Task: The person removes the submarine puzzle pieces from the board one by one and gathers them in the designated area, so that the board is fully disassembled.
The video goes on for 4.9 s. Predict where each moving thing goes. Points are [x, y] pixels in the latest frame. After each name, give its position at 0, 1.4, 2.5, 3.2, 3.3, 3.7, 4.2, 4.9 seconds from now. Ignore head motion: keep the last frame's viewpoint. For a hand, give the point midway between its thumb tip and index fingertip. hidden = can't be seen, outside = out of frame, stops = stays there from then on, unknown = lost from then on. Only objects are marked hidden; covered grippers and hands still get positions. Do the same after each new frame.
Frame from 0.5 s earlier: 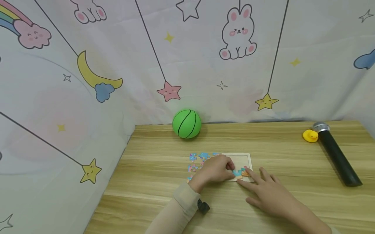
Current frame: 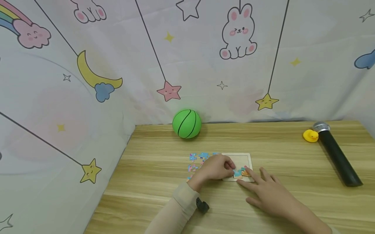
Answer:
teal puzzle piece with orange edge: [238, 174] [205, 178] stops
left hand: [229, 171] [199, 174] [208, 171] [235, 170] [238, 171] [240, 172] [240, 172] [233, 165]

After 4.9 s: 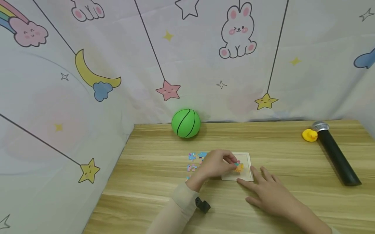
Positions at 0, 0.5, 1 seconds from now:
orange and blue corner puzzle piece: [239, 167] [217, 172] [214, 179]
left hand: [232, 165] [212, 169] [209, 175]

